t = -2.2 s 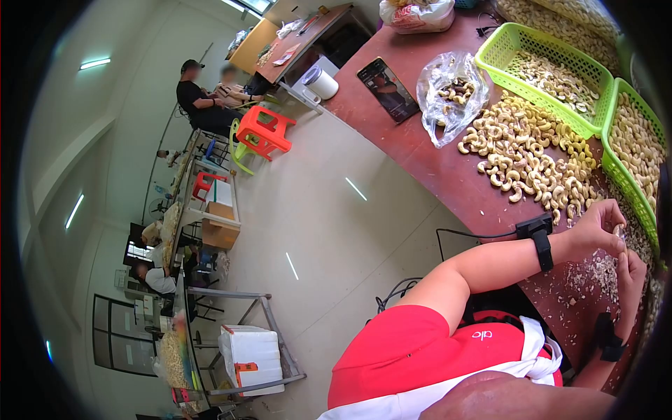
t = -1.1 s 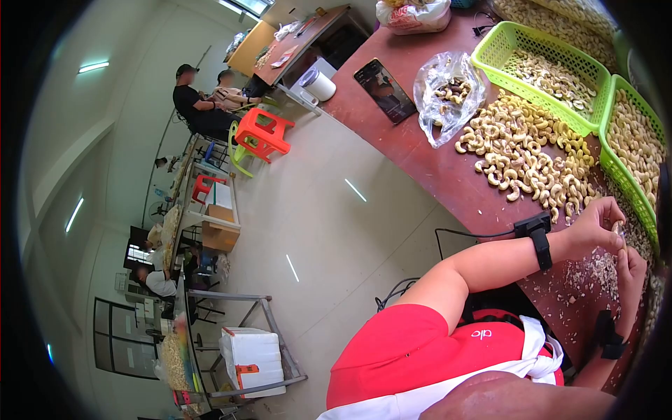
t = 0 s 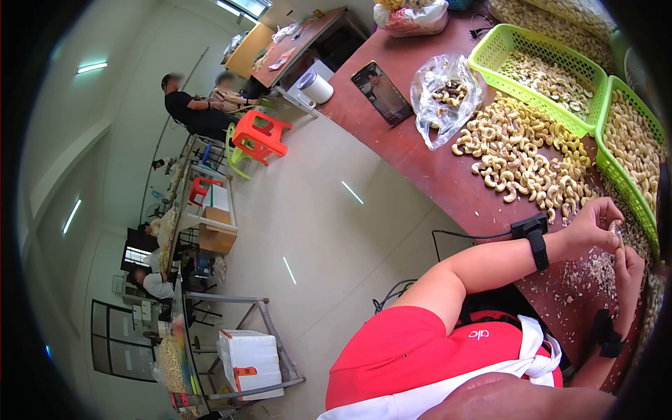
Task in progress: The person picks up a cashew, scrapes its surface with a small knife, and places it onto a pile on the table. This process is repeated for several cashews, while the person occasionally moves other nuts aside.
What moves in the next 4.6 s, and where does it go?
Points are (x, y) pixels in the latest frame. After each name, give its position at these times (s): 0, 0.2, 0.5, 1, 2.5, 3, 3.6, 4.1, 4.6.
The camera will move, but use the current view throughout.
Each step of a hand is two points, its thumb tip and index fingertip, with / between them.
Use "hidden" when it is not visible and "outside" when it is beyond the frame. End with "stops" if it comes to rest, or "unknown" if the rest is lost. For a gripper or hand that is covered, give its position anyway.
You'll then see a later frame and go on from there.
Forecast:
left hand: (616, 243)/(617, 216) (616, 241)/(617, 216) (616, 238)/(617, 215) (613, 231)/(616, 212) stops

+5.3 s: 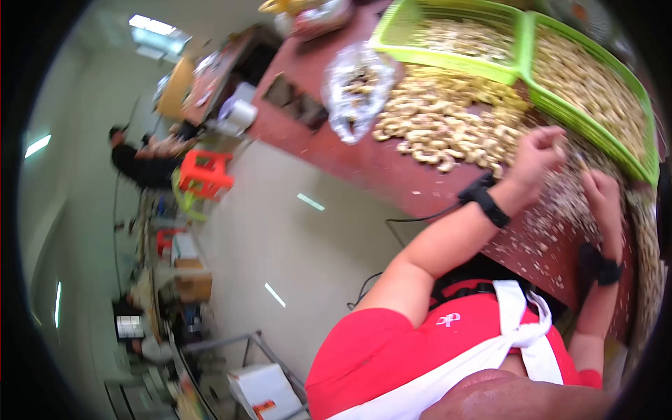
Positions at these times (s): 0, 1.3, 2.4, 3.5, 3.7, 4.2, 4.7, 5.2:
small knife with wooden handle: (583, 165) (577, 162) (572, 161) stops
left hand: (562, 155)/(560, 131) (564, 145)/(566, 137) (567, 150)/(566, 142) (568, 150)/(566, 143) (565, 150)/(565, 144) stops
right hand: (584, 174)/(591, 193) (583, 177)/(579, 192) (577, 172)/(570, 184) stops

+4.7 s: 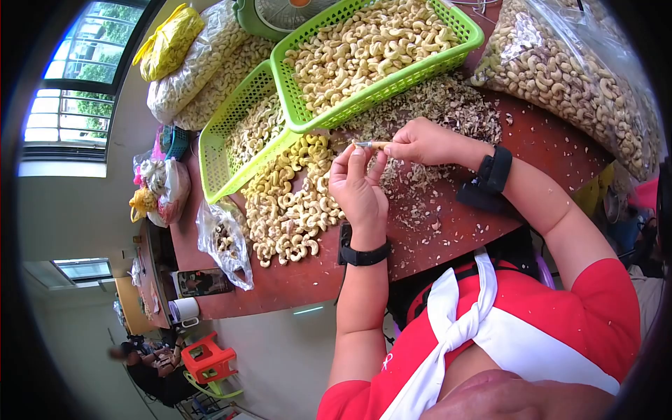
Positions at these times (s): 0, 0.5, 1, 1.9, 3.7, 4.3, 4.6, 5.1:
small knife with wooden handle: (376, 145) (377, 143) (376, 144) (382, 135) (394, 126) stops
pale cashew nut: (357, 147) (355, 148) (358, 149) (356, 154) (344, 155) stops
left hand: (357, 150)/(354, 147) (356, 154)/(354, 149) (356, 153)/(355, 147) (347, 156)/(347, 157) (350, 159)/(345, 160) stops
right hand: (389, 151)/(398, 161) (388, 149)/(401, 162) (387, 150)/(400, 162) (389, 135)/(404, 147) (404, 127)/(422, 135) stops

